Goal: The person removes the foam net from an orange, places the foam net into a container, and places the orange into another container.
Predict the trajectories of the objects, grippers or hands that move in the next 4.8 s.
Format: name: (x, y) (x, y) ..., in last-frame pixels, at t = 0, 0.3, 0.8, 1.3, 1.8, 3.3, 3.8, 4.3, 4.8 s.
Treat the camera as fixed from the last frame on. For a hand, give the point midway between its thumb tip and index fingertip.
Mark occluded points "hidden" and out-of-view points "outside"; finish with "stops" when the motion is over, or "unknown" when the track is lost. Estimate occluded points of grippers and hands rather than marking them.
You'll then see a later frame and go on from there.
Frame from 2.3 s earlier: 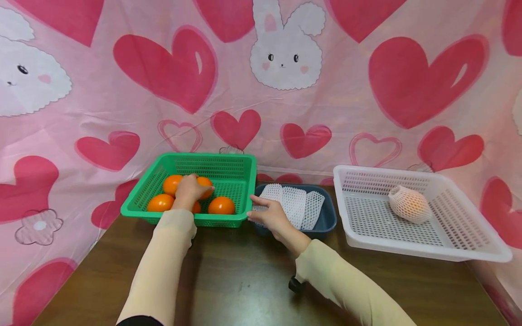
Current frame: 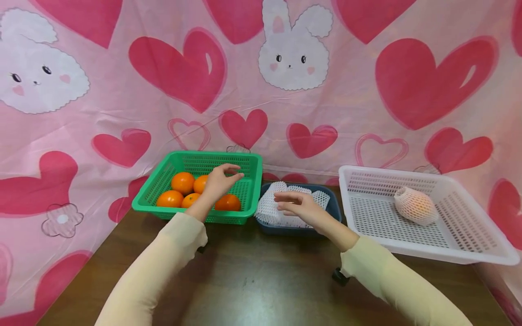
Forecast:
left hand: (240, 172) (261, 179) (295, 190) (323, 202) (342, 205) (351, 211) stops
right hand: (277, 201) (292, 199) (327, 198) (362, 197) (398, 195) (419, 204) (415, 209) stops

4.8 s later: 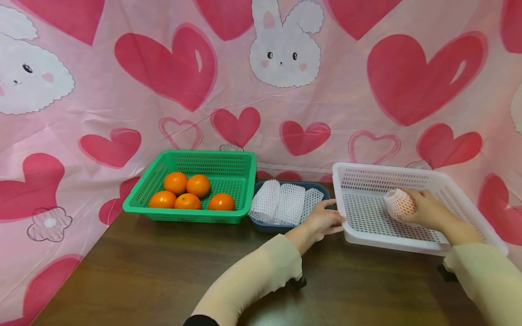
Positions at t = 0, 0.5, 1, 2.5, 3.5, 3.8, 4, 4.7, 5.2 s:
orange: (401, 205) (397, 204) (385, 201) (321, 229) (293, 247) (291, 253) stops
white foam net: (399, 204) (395, 203) (384, 201) (322, 231) (296, 249) (293, 252) stops
left hand: (345, 211) (344, 213) (342, 214) (312, 236) (298, 245) (295, 248) (296, 247) (295, 242) (293, 242)
right hand: (405, 206) (397, 205) (383, 202) (323, 225) (300, 246) (300, 245) (299, 247) (300, 248) (295, 246)

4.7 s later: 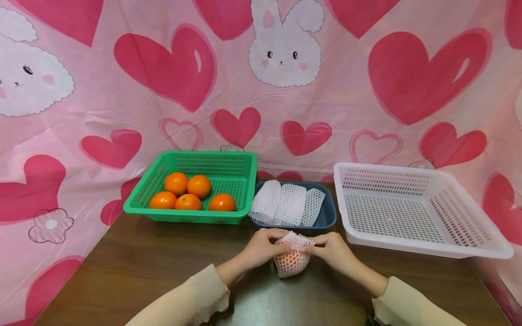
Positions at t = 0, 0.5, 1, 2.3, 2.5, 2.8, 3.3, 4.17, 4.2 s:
orange: (291, 257) (290, 257) (287, 258) (282, 261) (281, 261) (282, 258) (279, 259) (276, 259) (275, 259)
white foam net: (292, 254) (290, 255) (288, 254) (282, 258) (282, 256) stops
left hand: (295, 243) (293, 243) (288, 242) (293, 244) (293, 243) (285, 245) (281, 242) stops
right hand: (301, 249) (296, 247) (294, 246) (294, 250) (296, 250) (294, 248) (291, 251) (292, 257) (291, 256)

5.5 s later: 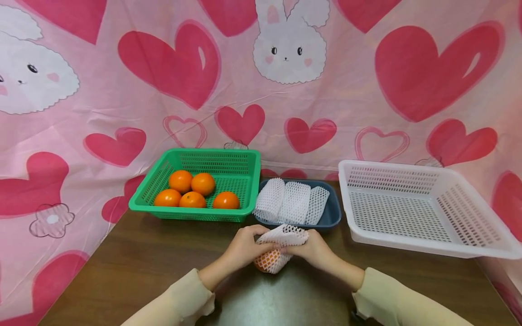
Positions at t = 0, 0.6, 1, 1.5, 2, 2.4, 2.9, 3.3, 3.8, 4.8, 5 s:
orange: (269, 257) (271, 254) (271, 254) (271, 254) (271, 254) (271, 254) (271, 254) (269, 252) (261, 240) (233, 176) (230, 175)
white foam net: (281, 244) (282, 232) (297, 206) (307, 197) (305, 201) (302, 203) (302, 202) (302, 202) (308, 200) stops
left hand: (277, 245) (280, 255) (280, 255) (280, 256) (280, 256) (281, 255) (281, 255) (280, 252) (270, 237) (238, 168) (236, 167)
right hand: (283, 247) (288, 228) (305, 203) (326, 187) (313, 193) (303, 207) (303, 207) (305, 204) (283, 194) (255, 200) (254, 203)

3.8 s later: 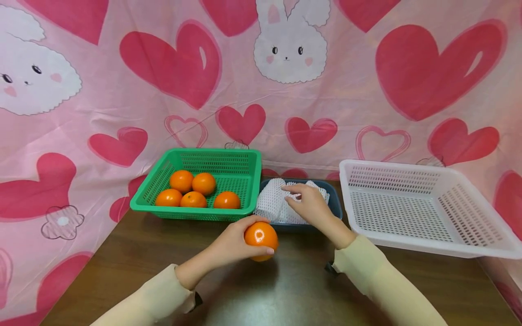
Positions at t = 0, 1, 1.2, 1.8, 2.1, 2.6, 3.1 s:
orange: (261, 240) (233, 175) (231, 175) (229, 178) (230, 179) (229, 182) (230, 184)
left hand: (271, 237) (239, 168) (236, 167) (233, 171) (232, 173) (232, 177) (232, 178)
right hand: (284, 194) (256, 200) (255, 203) (253, 203) (252, 203) (254, 199) (253, 199)

